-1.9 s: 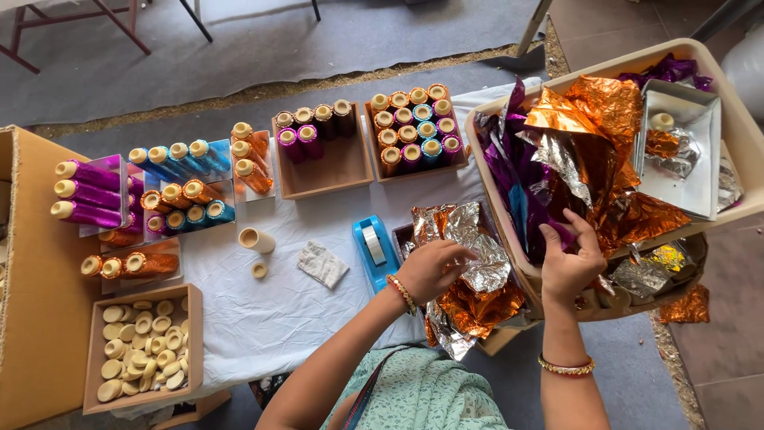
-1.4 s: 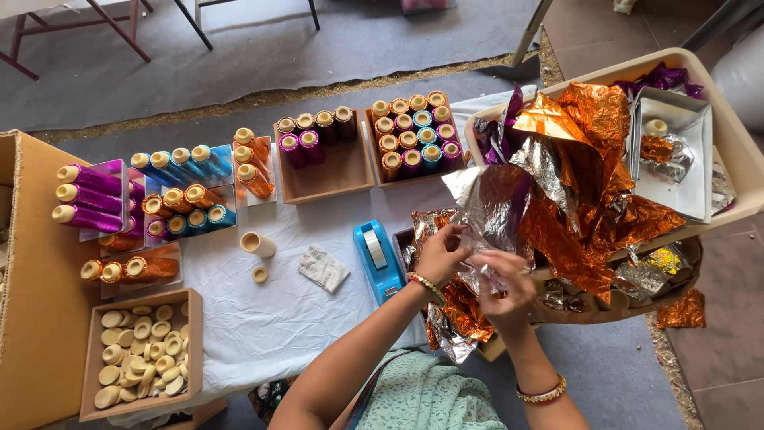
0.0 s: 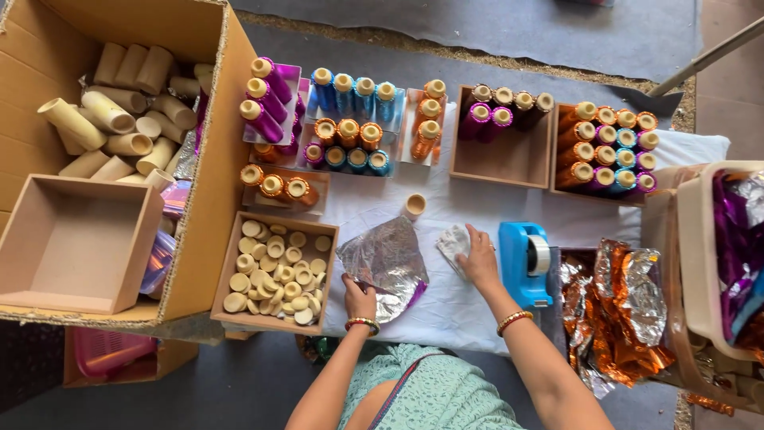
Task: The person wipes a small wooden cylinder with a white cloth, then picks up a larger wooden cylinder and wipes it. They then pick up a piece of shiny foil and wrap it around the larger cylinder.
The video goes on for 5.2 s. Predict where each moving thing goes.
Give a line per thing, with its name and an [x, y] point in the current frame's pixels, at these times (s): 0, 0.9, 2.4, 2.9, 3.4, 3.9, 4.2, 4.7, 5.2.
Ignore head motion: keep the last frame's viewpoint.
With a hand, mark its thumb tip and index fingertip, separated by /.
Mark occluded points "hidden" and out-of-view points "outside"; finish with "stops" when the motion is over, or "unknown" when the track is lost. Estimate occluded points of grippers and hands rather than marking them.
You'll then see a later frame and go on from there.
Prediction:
purple and silver foil sheet: [384, 265] [392, 294] [410, 232] [412, 232] [415, 236] stops
large wooden cylinder: [412, 209] [407, 216] [439, 257] [456, 261] [446, 265] [443, 262] [445, 259] [457, 258] [456, 256]
small white cloth: [455, 247] [465, 216] stops
left hand: [368, 286]/[345, 272] [371, 305]/[366, 306] [420, 286]/[425, 283] [440, 279]/[427, 263] [416, 275]/[414, 269] [393, 247]/[380, 247] [389, 238]/[382, 234] [434, 260]/[435, 256] [435, 268]/[428, 254]
right hand: [459, 252]/[465, 225] [391, 227]/[408, 211] [444, 262]/[427, 246] [447, 277]/[437, 252] [449, 266]/[446, 259] [450, 264]/[449, 257] [451, 262]/[450, 255] [450, 269]/[457, 261] [449, 265]/[447, 252]

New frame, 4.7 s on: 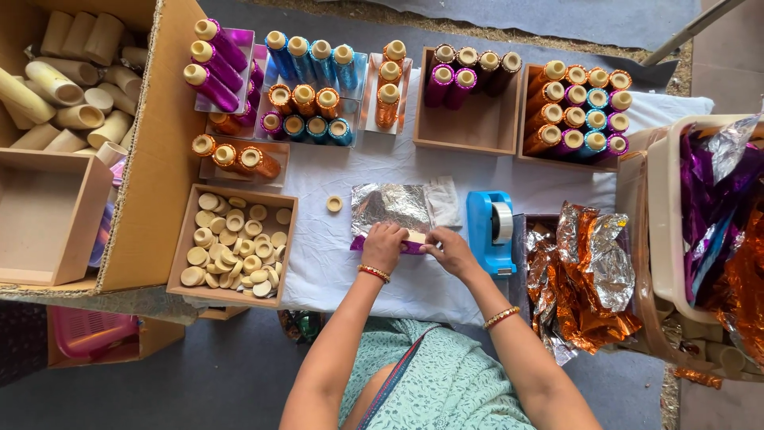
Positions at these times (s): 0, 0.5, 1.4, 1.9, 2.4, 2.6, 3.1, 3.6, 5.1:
left hand: [404, 243]/[405, 238] [403, 251]/[395, 236] [390, 247]/[384, 236] [390, 248]/[384, 240] [379, 232]/[377, 228] [391, 237]/[395, 235] [407, 250]/[415, 236] [407, 255]/[411, 236] [406, 253]/[404, 238]
right hand: [420, 253]/[428, 245] [419, 249]/[417, 235] [421, 241]/[421, 234] [421, 240]/[422, 235] [420, 240]/[422, 235] [420, 241]/[421, 236] [435, 231]/[418, 222] [421, 258]/[417, 242] [419, 254]/[418, 236]

